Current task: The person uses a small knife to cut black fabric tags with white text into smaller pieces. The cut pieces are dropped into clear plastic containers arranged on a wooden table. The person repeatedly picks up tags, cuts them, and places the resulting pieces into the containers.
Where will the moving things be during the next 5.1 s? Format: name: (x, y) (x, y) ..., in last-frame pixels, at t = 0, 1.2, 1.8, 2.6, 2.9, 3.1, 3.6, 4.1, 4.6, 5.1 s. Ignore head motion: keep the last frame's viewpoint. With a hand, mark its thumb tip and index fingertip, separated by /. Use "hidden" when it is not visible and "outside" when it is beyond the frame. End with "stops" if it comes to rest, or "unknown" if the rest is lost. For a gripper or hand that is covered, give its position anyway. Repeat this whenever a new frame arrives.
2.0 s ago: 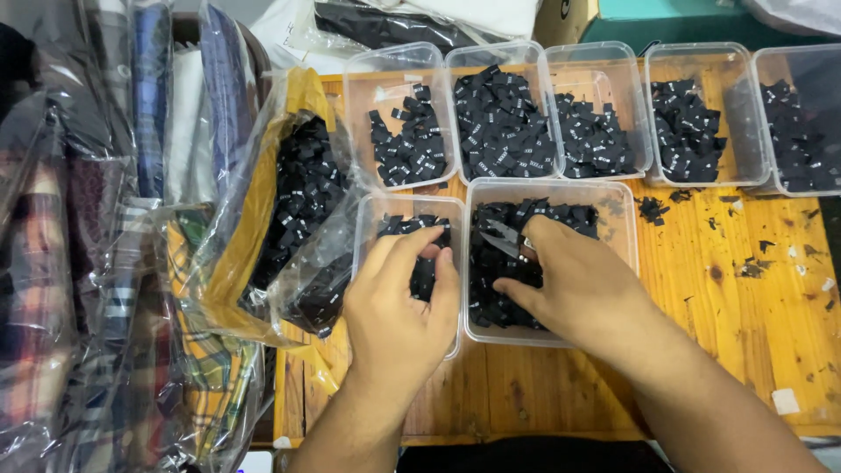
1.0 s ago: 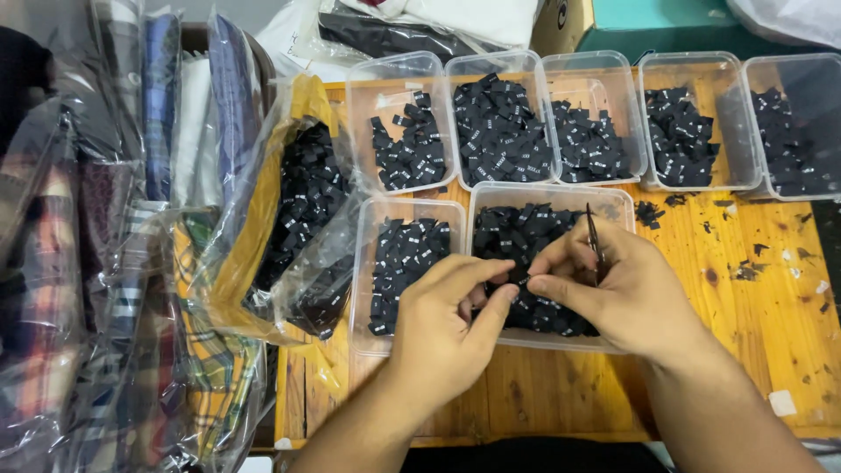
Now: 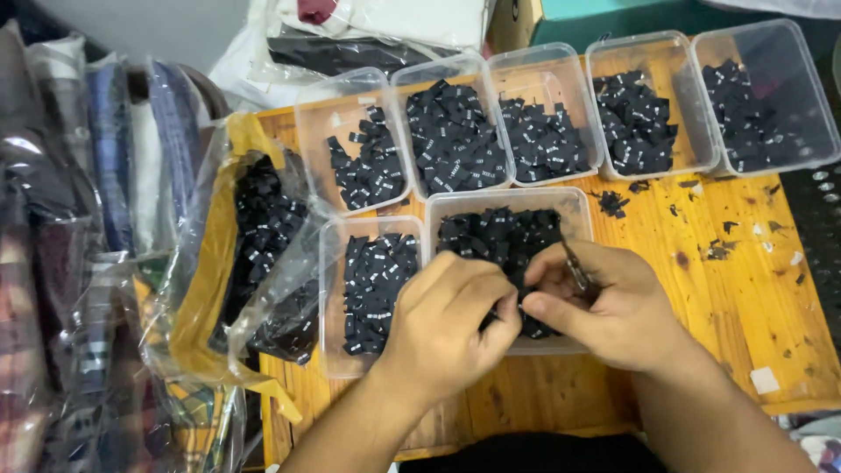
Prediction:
black thread snips: (577, 271) (572, 272) (585, 263) (586, 282) (560, 284) (531, 284) (514, 311) (498, 304) stops
small black fabric tag: (520, 297) (512, 291) (525, 296) (520, 298) (493, 289) (482, 289) (481, 295) (477, 290) stops
left hand: (505, 285)/(502, 298) (504, 301)/(502, 282) (506, 301)/(531, 293) (520, 309)/(520, 290) (486, 294)/(487, 297) (474, 291)/(474, 301) (478, 304)/(478, 311) (474, 294)/(480, 304) (473, 296)/(476, 305) (470, 296)/(473, 305)
right hand: (527, 302)/(534, 284) (528, 295)/(523, 287) (539, 287)/(543, 298) (535, 294)/(531, 294) (572, 280)/(531, 278) (538, 292)/(502, 294) (528, 314)/(502, 328) (509, 304)/(499, 342) (505, 303)/(495, 340) (502, 304)/(498, 342)

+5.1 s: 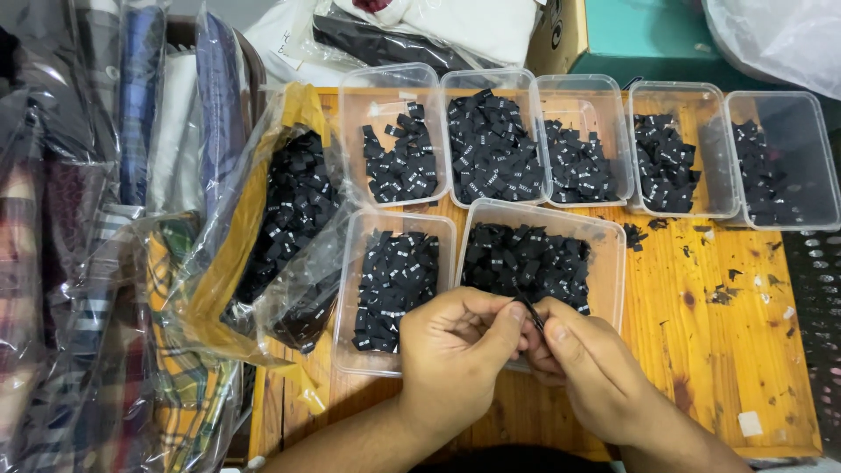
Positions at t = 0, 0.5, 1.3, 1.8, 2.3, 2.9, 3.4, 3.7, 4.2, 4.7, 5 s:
black thread snips: (536, 319) (534, 318) (538, 322) (534, 320) (684, 254) (598, 277) (641, 248) (583, 282) (671, 190) (599, 253) (518, 292)
small black fabric tag: (522, 304) (520, 303) (524, 306) (524, 311) (528, 303) (532, 296) (526, 294) (522, 292) (478, 281) (455, 261) (434, 259)
left hand: (520, 308)/(521, 318) (516, 307)/(517, 316) (520, 307)/(518, 319) (524, 312)/(522, 324) (486, 281)/(498, 262) (518, 308)/(522, 280) (495, 287)/(493, 268) (517, 298)/(517, 289) (467, 276)/(453, 275) (442, 258)/(434, 253) (422, 255)/(418, 255)
right hand: (550, 321)/(535, 358) (546, 325)/(539, 361) (551, 324)/(548, 364) (545, 324)/(550, 364) (665, 278)/(637, 272) (554, 292)/(554, 295) (589, 266)/(592, 283) (530, 297)/(537, 304) (678, 205)/(651, 202) (576, 273)/(577, 234) (527, 303)/(502, 270)

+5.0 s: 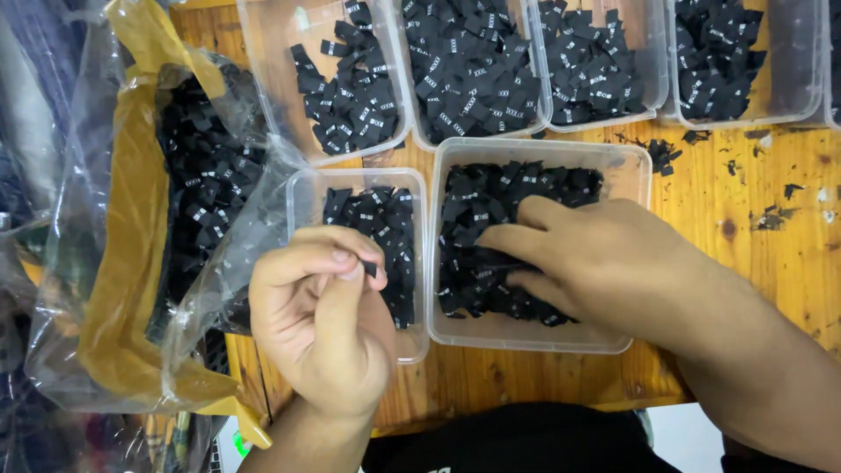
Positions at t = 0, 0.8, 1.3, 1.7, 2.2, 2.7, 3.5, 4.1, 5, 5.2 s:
black thread snips: (506, 263) (539, 253) hidden hidden hidden (537, 222) (652, 214) (662, 227) (671, 266) hidden
small black fabric tag: (368, 268) (370, 279) (367, 281) (369, 279) (368, 282) (374, 281) (386, 278) hidden hidden hidden
left hand: (352, 262)/(342, 269) (350, 268)/(346, 279) (346, 269)/(343, 280) (350, 270)/(346, 277) (351, 272)/(345, 280) (360, 270)/(354, 283) (373, 273)/(350, 276) (486, 291)/(491, 283) (515, 359)/(533, 371) (487, 311)/(509, 314)
right hand: (517, 276)/(484, 236) (555, 262)/(523, 209) (550, 280)/(589, 257) (515, 284)/(511, 244) (497, 300)/(466, 239) (562, 224)/(525, 189) (598, 251)/(591, 186) (629, 230)/(655, 214) (675, 186)/(685, 172) (617, 212)/(600, 175)

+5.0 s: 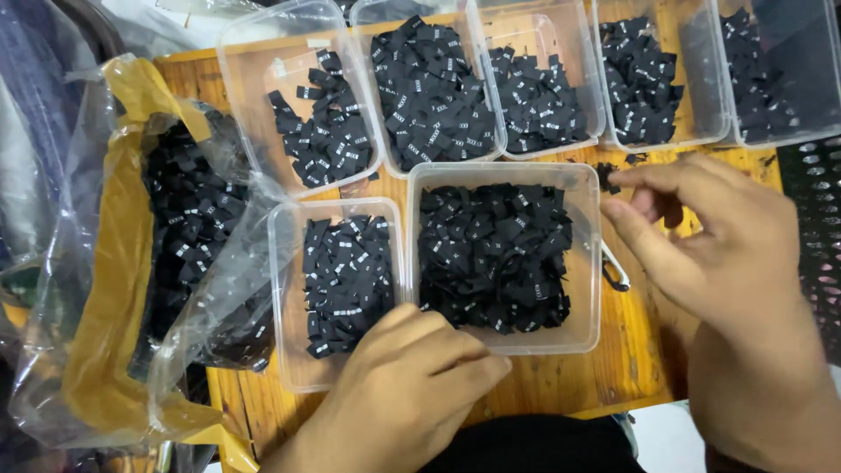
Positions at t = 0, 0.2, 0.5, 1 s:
left hand: (481, 360)/(498, 370) (452, 318)/(472, 320) (408, 310)/(428, 298) (369, 302)/(397, 298)
right hand: (608, 199)/(615, 187) (562, 224)/(545, 193) (469, 316)/(430, 248) (468, 316)/(433, 253)

